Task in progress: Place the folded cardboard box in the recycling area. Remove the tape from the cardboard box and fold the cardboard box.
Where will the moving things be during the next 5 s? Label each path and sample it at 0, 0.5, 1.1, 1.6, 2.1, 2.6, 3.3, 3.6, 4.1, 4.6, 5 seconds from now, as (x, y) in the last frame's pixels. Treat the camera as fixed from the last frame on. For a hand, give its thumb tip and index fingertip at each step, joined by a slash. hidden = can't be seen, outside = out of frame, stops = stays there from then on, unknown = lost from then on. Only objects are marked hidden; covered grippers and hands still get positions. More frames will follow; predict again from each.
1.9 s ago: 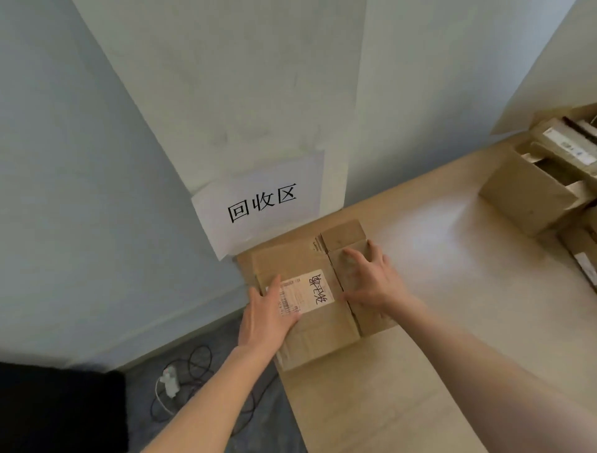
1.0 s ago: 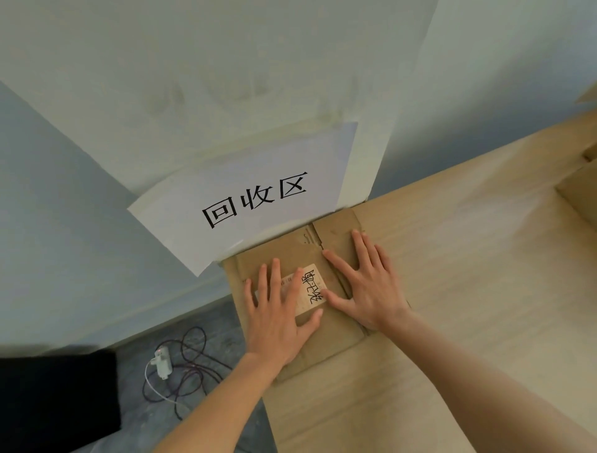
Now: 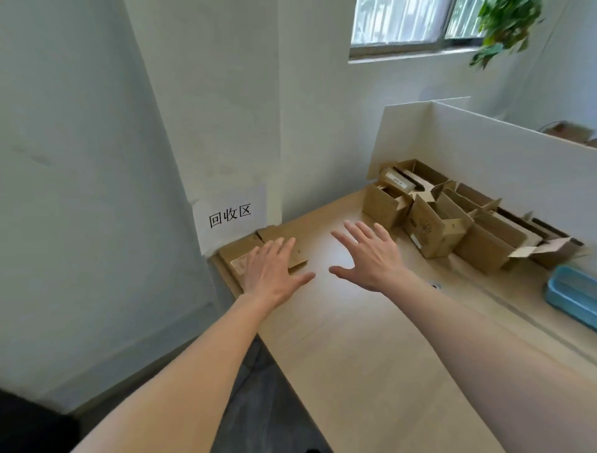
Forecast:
small cardboard box with torn bottom: hidden hidden (547, 238) (547, 238) (547, 238) (547, 238) (590, 237) outside outside outside outside
left hand: (314, 268)/(291, 233) outside outside outside outside (588, 259)/(550, 248) outside/(590, 236) outside outside outside outside
right hand: (328, 264)/(334, 226) outside outside outside outside (592, 256)/(581, 236) outside outside outside outside outside

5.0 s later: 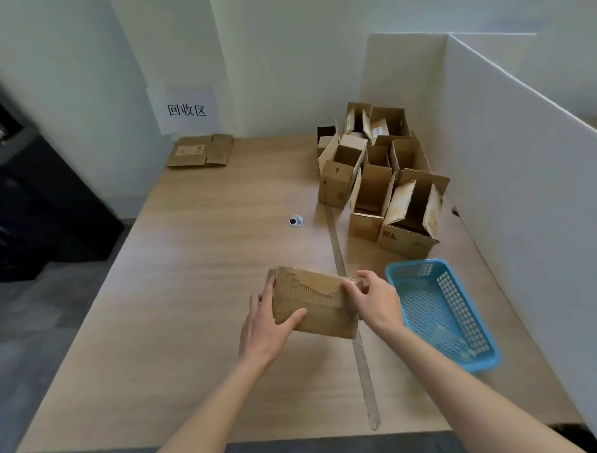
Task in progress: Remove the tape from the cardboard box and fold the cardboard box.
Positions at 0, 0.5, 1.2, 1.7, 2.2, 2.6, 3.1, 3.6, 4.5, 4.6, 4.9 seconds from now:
small cardboard box with torn bottom: (314, 302) (286, 339) (285, 340) (287, 343) (289, 342) (289, 342) (289, 343) (289, 340) (327, 338) stops
small scrap of clear tape: hidden hidden hidden hidden (319, 334) (318, 340) (321, 321) (320, 328) (409, 309) (434, 317) (435, 341)
long strip of clear tape: (314, 301) (303, 339) stops
left hand: (303, 308)/(271, 274) (306, 349)/(294, 311) (306, 359)/(297, 314) (305, 363)/(300, 317) (306, 364)/(302, 316) (305, 366)/(303, 317) (305, 368)/(305, 318) (324, 357)/(301, 309) (368, 350)/(338, 305) stops
right hand: (343, 279)/(356, 271) (321, 362)/(314, 315) (324, 353)/(326, 353) (321, 359)/(323, 358) (328, 327)/(331, 327) (324, 344)/(325, 340) (328, 315)/(326, 317) (325, 329)/(326, 328) (418, 308)/(413, 298) (442, 323)/(435, 304) (441, 333)/(429, 315)

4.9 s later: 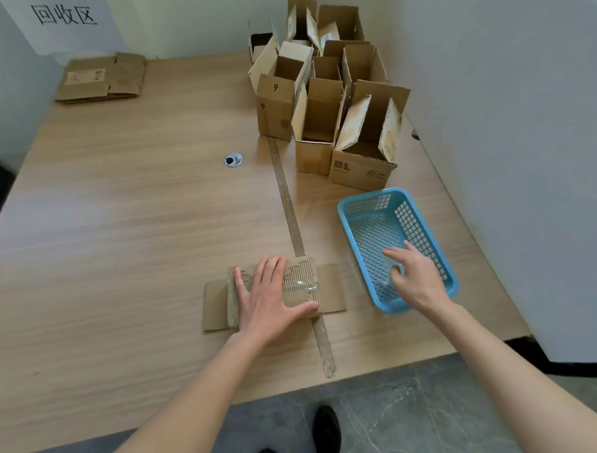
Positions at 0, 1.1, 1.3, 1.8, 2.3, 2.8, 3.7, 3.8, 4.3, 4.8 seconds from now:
small cardboard box with torn bottom: (274, 293) (262, 284) (261, 284) (259, 285) (260, 291) stops
left hand: (318, 299)/(283, 254) (311, 316)/(295, 249) (307, 319)/(297, 253) (304, 318)/(292, 254) (303, 325)/(297, 264) (307, 321)/(297, 265) stops
right hand: (397, 269)/(384, 250) (313, 293)/(311, 271) (311, 294)/(310, 274) (301, 288)/(306, 275) (305, 298)/(310, 287) (309, 299)/(309, 287) (310, 306)/(310, 305) (309, 308)/(313, 308) (310, 303)/(309, 297) (315, 303)/(317, 302)

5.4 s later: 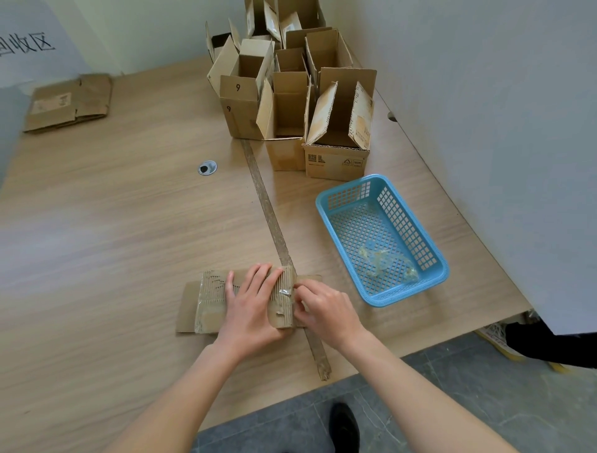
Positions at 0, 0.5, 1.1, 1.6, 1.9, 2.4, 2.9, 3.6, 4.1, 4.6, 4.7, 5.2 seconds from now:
small cardboard box with torn bottom: (246, 300) (244, 291) (235, 292) (245, 288) (255, 277) (267, 281) (255, 283) (247, 273) (246, 270) (245, 273) stops
long strip of clear tape: (285, 292) (274, 296) (228, 285) (223, 289) (234, 282) (245, 260) (265, 244) (265, 251) (279, 229) (263, 234) (263, 234) (267, 239)
left hand: (294, 327)/(280, 269) (267, 336)/(282, 264) (268, 320)/(220, 290) (263, 316)/(235, 281) (265, 320)/(241, 272) (282, 318)/(244, 257) (261, 306)/(246, 245) (272, 299)/(258, 241) (283, 288)/(256, 238) stops
right hand: (300, 302)/(302, 300) (294, 304)/(287, 283) (267, 301)/(270, 299) (256, 313)/(258, 315) (269, 269)/(270, 273) (263, 294)/(254, 290) (307, 249)/(297, 243) (286, 269)/(268, 261) (310, 245)/(303, 246) (330, 224)/(313, 212) (304, 271)/(285, 256) (289, 281)/(294, 283)

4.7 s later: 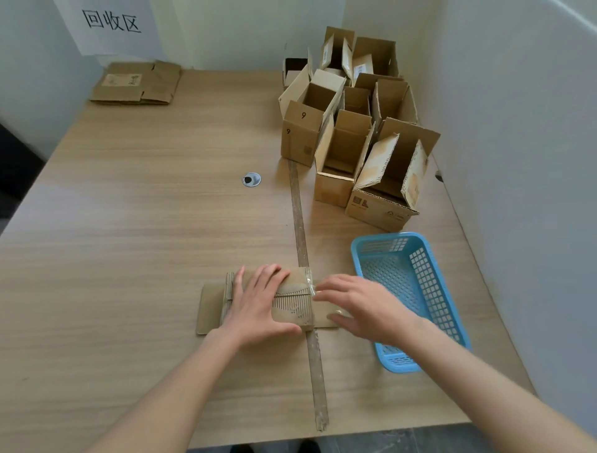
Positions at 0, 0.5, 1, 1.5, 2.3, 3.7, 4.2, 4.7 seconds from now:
long strip of clear tape: (312, 283) (314, 289) (320, 282) (320, 282) (320, 282) (301, 284) (314, 277) (306, 269)
left hand: (302, 329)/(288, 269) (300, 329)/(287, 270) (294, 331)/(288, 268) (291, 332)/(289, 269) (282, 336)/(289, 268) (270, 332)/(290, 268) (269, 334)/(290, 269) (300, 323)/(292, 269)
right hand: (331, 318)/(314, 298) (310, 321)/(315, 326) (309, 321)/(312, 323) (309, 327)/(307, 331) (305, 331)/(306, 333) (307, 283)/(305, 279) (326, 274)/(326, 277) (312, 278)/(304, 267)

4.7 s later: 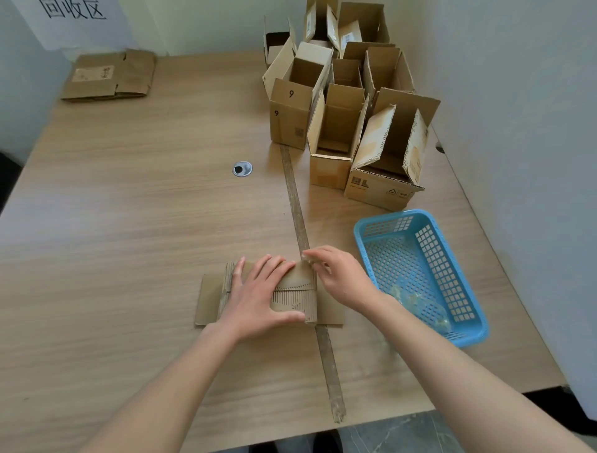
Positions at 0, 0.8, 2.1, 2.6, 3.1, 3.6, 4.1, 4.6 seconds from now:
small cardboard box with torn bottom: (269, 294) (275, 294) (276, 304) (278, 305) (278, 306) (278, 305) (279, 304) (274, 299)
long strip of clear tape: (308, 259) (345, 250) (326, 275) (387, 261) (406, 299) stops
left hand: (307, 314)/(294, 259) (310, 317)/(300, 261) (323, 313)/(315, 268) (326, 311)/(316, 267) (325, 310)/(317, 268) (326, 311)/(317, 269) (315, 285)/(304, 251) (263, 292)/(226, 252)
right hand: (315, 266)/(305, 255) (359, 250)/(357, 246) (344, 272)/(334, 265) (396, 265)/(394, 260) (419, 297)/(416, 299) (394, 306)/(401, 293) (345, 300)/(344, 273) (299, 291)/(303, 276)

